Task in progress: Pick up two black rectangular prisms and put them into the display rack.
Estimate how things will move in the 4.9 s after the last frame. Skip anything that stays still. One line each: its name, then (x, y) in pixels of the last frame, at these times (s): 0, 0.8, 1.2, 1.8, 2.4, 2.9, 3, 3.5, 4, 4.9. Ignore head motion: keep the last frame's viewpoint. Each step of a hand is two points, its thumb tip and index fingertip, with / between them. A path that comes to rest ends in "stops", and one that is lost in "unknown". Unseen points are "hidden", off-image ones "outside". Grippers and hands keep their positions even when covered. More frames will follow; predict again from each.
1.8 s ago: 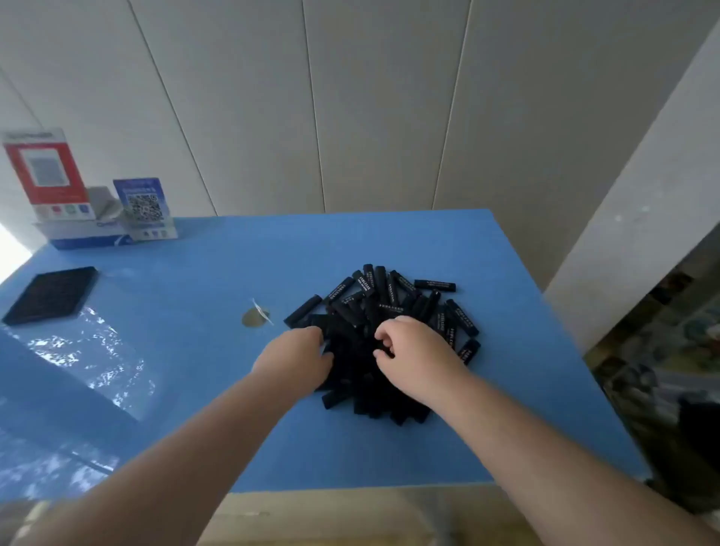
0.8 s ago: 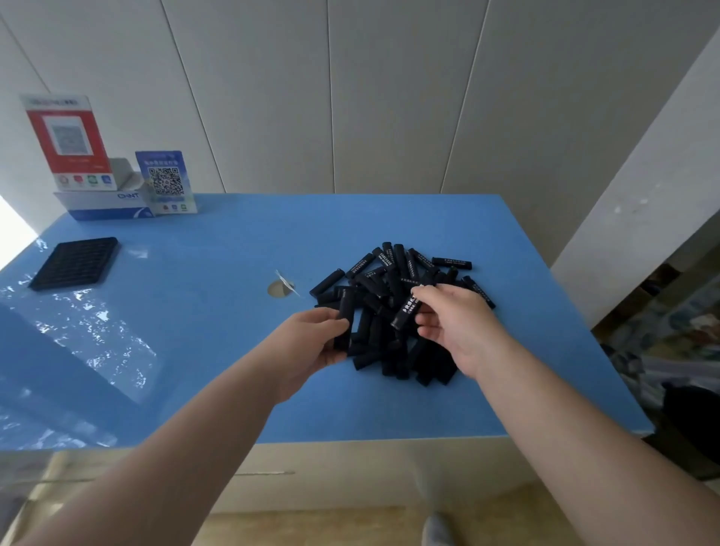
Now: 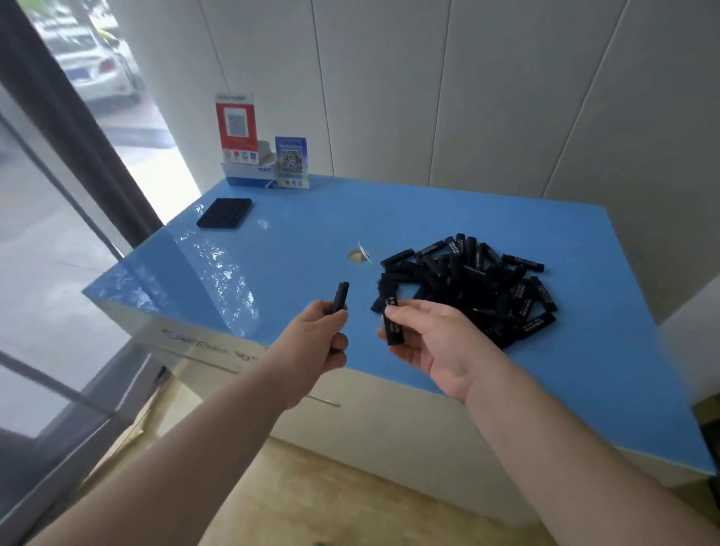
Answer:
black grid display rack: (225, 213) (225, 213) (225, 213) (225, 213) (225, 213) (225, 213) (225, 215) (214, 229) (209, 232) (209, 232)
black rectangular lighter: (339, 302) (139, 278) (147, 244) (169, 200) (215, 185) (219, 191) (219, 193) (212, 203) (207, 207) (200, 205)
black rectangular lighter: (393, 316) (173, 276) (177, 241) (190, 198) (210, 187) (216, 186) (217, 186) (212, 195) (208, 204) (206, 205)
left hand: (344, 317)/(352, 313) (145, 286)/(158, 280) (155, 253)/(163, 249) (174, 210)/(179, 203) (214, 192)/(219, 190) (217, 197)/(221, 196) (217, 198)/(220, 197) (209, 207)/(215, 205) (202, 211)/(210, 210) (191, 238)/(201, 218)
right hand: (387, 311)/(384, 310) (175, 280)/(178, 278) (180, 246)/(180, 245) (193, 203)/(193, 200) (215, 195)/(213, 190) (219, 196)/(219, 191) (220, 196)/(220, 191) (215, 204)/(213, 197) (210, 211)/(210, 206) (240, 256)/(254, 245)

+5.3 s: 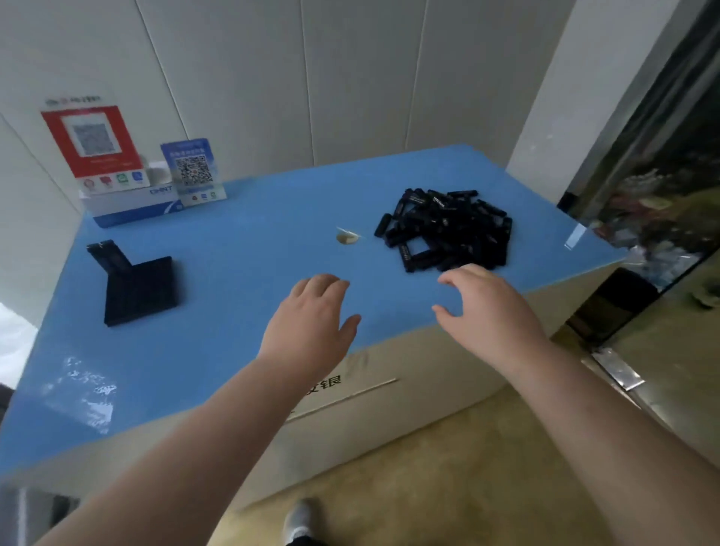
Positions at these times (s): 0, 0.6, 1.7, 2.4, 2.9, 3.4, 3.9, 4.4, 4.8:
black rectangular lighter: hidden hidden (475, 228) (471, 216) (462, 216) (392, 260) (225, 342) (122, 327) (69, 259)
black rectangular lighter: hidden hidden (509, 224) (487, 230) (496, 204) (424, 233) (269, 300) (183, 295) (138, 248)
left hand: (358, 311)/(344, 274) (463, 261)/(452, 236) (479, 229)/(477, 232) (473, 217)/(474, 213) (465, 217)/(467, 211) (393, 264)/(396, 252) (227, 346)/(230, 330) (125, 328)/(126, 314) (77, 264)/(79, 252)
right hand: (436, 300)/(440, 274) (525, 264)/(527, 247) (515, 223)/(508, 216) (496, 230)/(492, 232) (494, 213)/(491, 207) (423, 238)/(419, 235) (268, 301)/(266, 300) (186, 297)/(183, 294) (142, 255)/(140, 252)

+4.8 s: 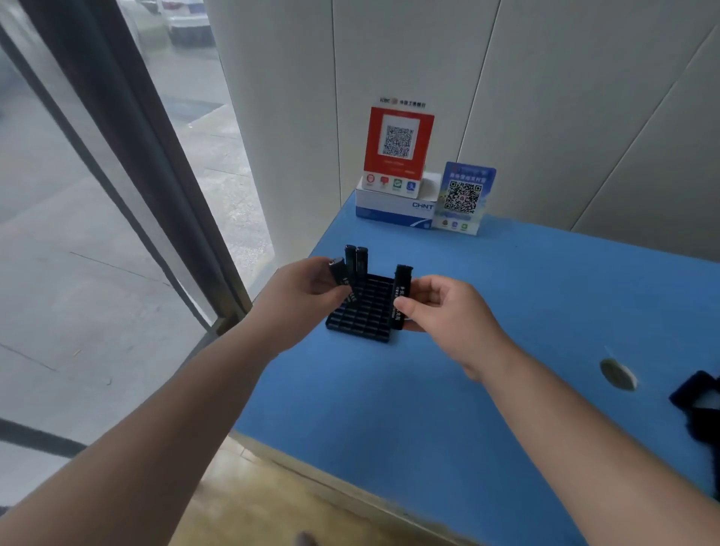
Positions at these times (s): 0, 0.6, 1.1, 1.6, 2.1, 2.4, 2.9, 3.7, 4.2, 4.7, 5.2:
black rectangular lighter: (343, 281) (378, 243) (375, 259) (375, 264) stops
black rectangular lighter: (401, 296) (399, 255) (397, 257) (384, 261) stops
left hand: (346, 288)/(354, 279) (374, 248)/(380, 243) (371, 263)/(375, 260) (367, 266)/(370, 264) (367, 265)/(373, 264) (365, 264)/(379, 235) (422, 338)/(441, 294) outside outside outside outside
right hand: (399, 303)/(398, 298) (397, 262)/(401, 256) (397, 266)/(399, 260) (386, 273)/(384, 260) (388, 278)/(386, 266) (399, 287)/(407, 274) (500, 372)/(523, 353) outside outside outside outside

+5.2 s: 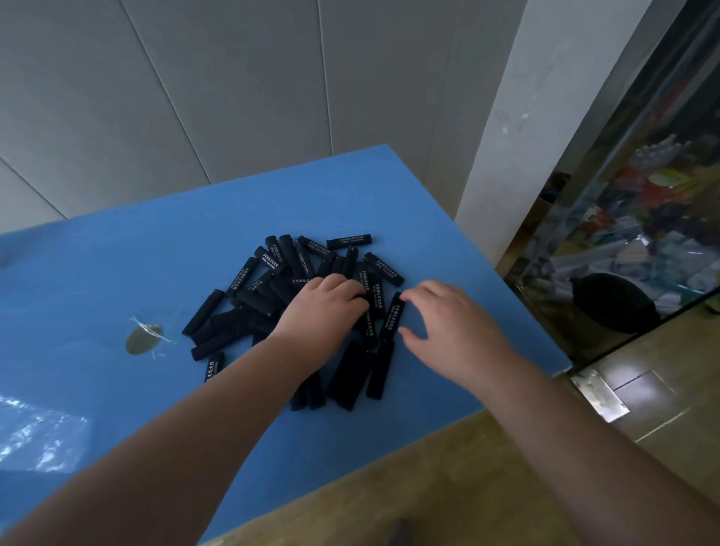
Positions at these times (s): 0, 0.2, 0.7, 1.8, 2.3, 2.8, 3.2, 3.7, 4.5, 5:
black rectangular lighter: hidden hidden (343, 294) (151, 359) outside outside outside outside outside outside
black rectangular lighter: (393, 316) (393, 316) (389, 315) (213, 339) outside outside outside outside outside outside
left hand: (339, 332)/(362, 312) (352, 302)/(363, 286) (347, 287)/(357, 282) (147, 384)/(160, 384) outside outside outside outside outside outside
right hand: (399, 322)/(400, 290) (407, 319)/(404, 297) (401, 308)/(389, 301) (209, 364)/(217, 351) outside outside outside outside outside outside

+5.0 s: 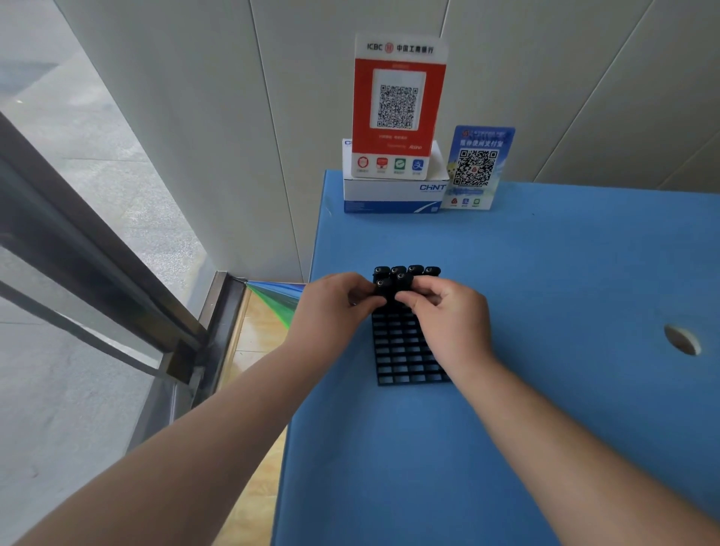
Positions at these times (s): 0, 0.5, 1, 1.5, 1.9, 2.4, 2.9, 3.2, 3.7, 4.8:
left hand: (381, 300)/(372, 294) (378, 300)/(372, 295) (377, 301)/(372, 298) (413, 352)/(412, 354) (662, 496)/(652, 425) outside outside outside outside outside
right hand: (398, 294)/(401, 282) (400, 293)/(400, 280) (400, 296)/(398, 289) (501, 347)/(505, 335) outside outside outside outside outside outside

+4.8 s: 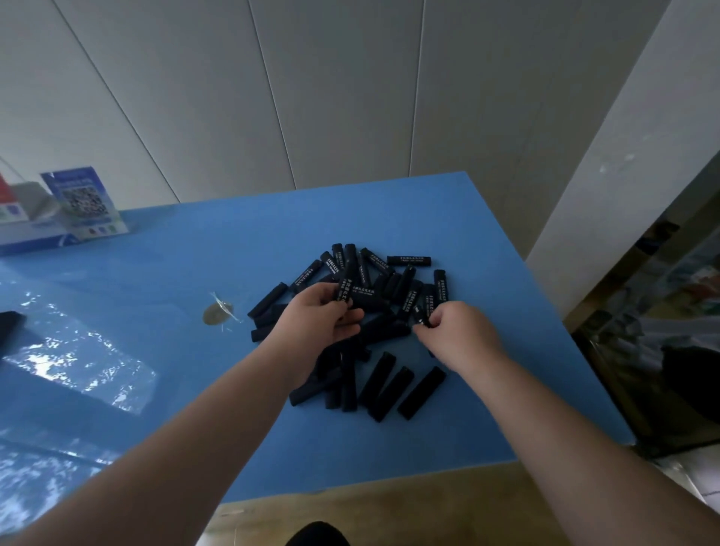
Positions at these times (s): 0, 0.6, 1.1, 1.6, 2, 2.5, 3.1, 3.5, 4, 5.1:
black rectangular lighter: (343, 295) (328, 291) (151, 347) outside outside outside outside outside outside outside
black rectangular lighter: (422, 321) (394, 292) (225, 329) outside outside outside outside outside outside outside
left hand: (344, 305)/(354, 295) (332, 301)/(339, 294) (154, 347)/(162, 340) outside outside outside outside outside outside outside
right hand: (419, 325)/(443, 339) (389, 295)/(389, 296) (217, 337)/(215, 323) outside outside outside outside outside outside outside

